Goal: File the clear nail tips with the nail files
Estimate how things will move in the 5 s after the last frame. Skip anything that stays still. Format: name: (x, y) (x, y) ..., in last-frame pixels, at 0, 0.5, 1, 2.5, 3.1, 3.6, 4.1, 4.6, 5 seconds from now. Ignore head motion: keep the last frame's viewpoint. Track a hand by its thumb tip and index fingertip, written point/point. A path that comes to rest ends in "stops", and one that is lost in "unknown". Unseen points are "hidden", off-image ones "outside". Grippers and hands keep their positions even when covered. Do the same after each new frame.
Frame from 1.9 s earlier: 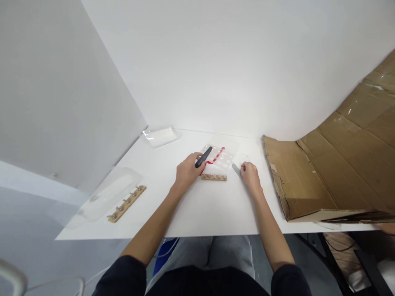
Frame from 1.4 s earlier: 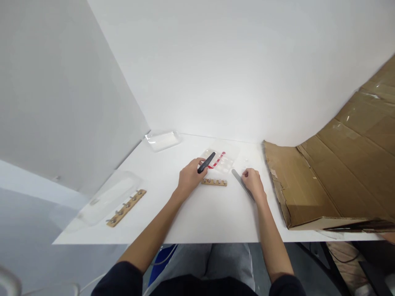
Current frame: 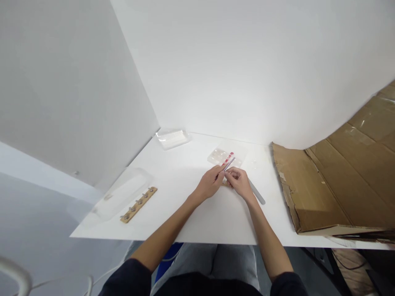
left hand: (223, 171)/(230, 166) (224, 171)/(231, 167) (225, 169)/(228, 177) (225, 175)/(234, 172) (222, 169)/(231, 166) (221, 169)/(230, 169) (222, 170)/(232, 169) (224, 175)/(229, 181) (224, 174)/(228, 181)
right hand: (225, 171)/(226, 176) (231, 169)/(232, 174) (228, 172)/(229, 179) (229, 176)/(232, 181) (231, 169)/(233, 176) (231, 169)/(233, 175) (232, 167)/(235, 174) (227, 173)/(231, 179) (228, 172)/(232, 178)

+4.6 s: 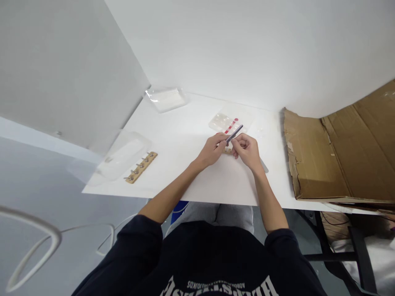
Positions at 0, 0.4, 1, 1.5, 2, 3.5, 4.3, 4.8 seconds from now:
clear nail tip: (232, 141) (230, 142) (236, 136) (240, 134) (229, 141) (235, 137) (238, 136) (233, 138)
left hand: (226, 142)/(231, 149) (226, 142)/(230, 149) (224, 141)/(231, 147) (224, 142)/(235, 139) (227, 140)/(235, 134) (224, 134)/(233, 130) (230, 144)/(237, 137) (226, 135)/(234, 134)
right hand: (229, 140)/(234, 147) (230, 140)/(234, 146) (233, 137)/(237, 144) (237, 135)/(240, 143) (231, 139)/(235, 146) (233, 136)/(237, 143) (237, 134)/(240, 142) (233, 139)/(235, 143)

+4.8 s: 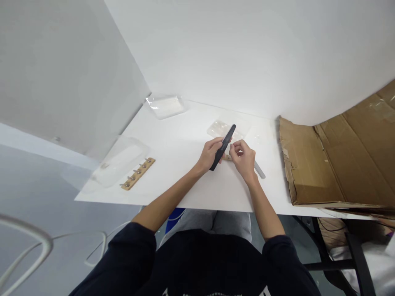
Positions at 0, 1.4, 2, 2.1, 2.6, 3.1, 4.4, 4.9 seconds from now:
right hand: (231, 145)/(233, 150) (237, 139)/(236, 141) (233, 142)/(235, 141) (232, 142)/(235, 141) (231, 143)/(235, 144) (232, 142)/(235, 143) (233, 144)/(233, 143) (236, 141)/(235, 140)

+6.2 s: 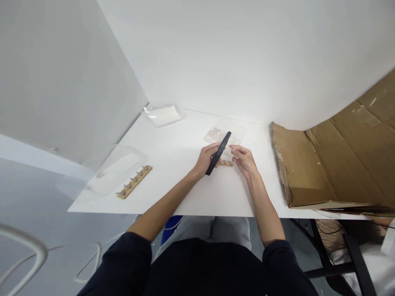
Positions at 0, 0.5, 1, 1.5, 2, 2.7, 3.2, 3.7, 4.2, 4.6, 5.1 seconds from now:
black nail file: (218, 153) (219, 153) (219, 153) (219, 153) (218, 153) (196, 141) (191, 137) (189, 142) (188, 147) stops
clear nail tip: (230, 146) (231, 146) (229, 149) (230, 149) (231, 149) (236, 144) (236, 142) (232, 141) (225, 149) (223, 149) (221, 148)
left hand: (220, 147)/(226, 147) (220, 147)/(226, 147) (220, 147)/(226, 146) (220, 147)/(226, 146) (220, 147)/(226, 146) (195, 134)/(201, 135) (195, 140)/(192, 133) (206, 141)/(205, 135) (224, 151)/(224, 149) (222, 149)/(220, 151) (222, 148)/(220, 151)
right hand: (231, 149)/(231, 148) (231, 148)/(231, 148) (231, 148)/(230, 150) (232, 147)/(231, 151) (232, 147)/(231, 151) (238, 141)/(236, 144) (238, 141)/(236, 139) (234, 142)/(231, 140) (225, 150)/(227, 150) (225, 149)/(224, 151) (231, 145)/(229, 149)

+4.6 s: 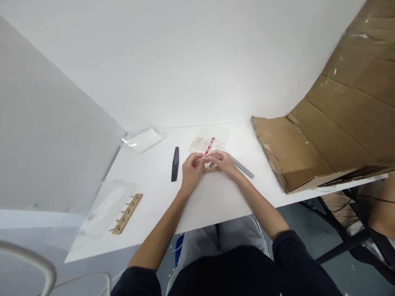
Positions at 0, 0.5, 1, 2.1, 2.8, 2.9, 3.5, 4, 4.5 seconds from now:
grey nail buffer file: (241, 167) (241, 167) (241, 167) (237, 128) (218, 118) (216, 118) (217, 109) (216, 104) (213, 105)
clear nail tip: (206, 157) (205, 156) (205, 155) (192, 100) (200, 97) (199, 97) (205, 98) stops
left hand: (205, 157)/(205, 159) (205, 156)/(205, 159) (205, 155)/(205, 160) (191, 105)/(194, 111) (200, 99)/(202, 106) (199, 97)/(201, 105) (204, 100)/(209, 102) (204, 94)/(204, 101) (207, 97)/(204, 104)
right hand: (207, 157)/(209, 158) (212, 151)/(213, 154) (242, 141)/(241, 141) (234, 114)/(225, 108) (214, 109)/(202, 88) (212, 110)/(200, 88) (212, 109)/(204, 85) (214, 110)/(206, 88) (213, 110)/(198, 91)

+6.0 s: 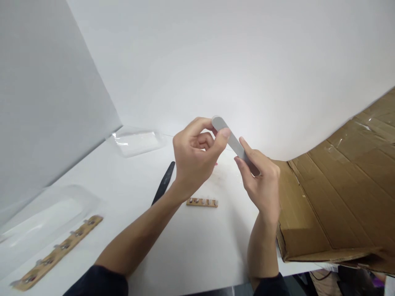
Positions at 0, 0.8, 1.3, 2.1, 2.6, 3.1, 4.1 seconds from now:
clear nail tip: (227, 131) (232, 132) (231, 136) (236, 140) (229, 136) stops
left hand: (227, 129)/(220, 138) (233, 132)/(224, 144) (232, 135)/(226, 149) (236, 141)/(228, 146) (229, 133)/(222, 139) (232, 134)/(221, 146) (228, 132)/(219, 142)

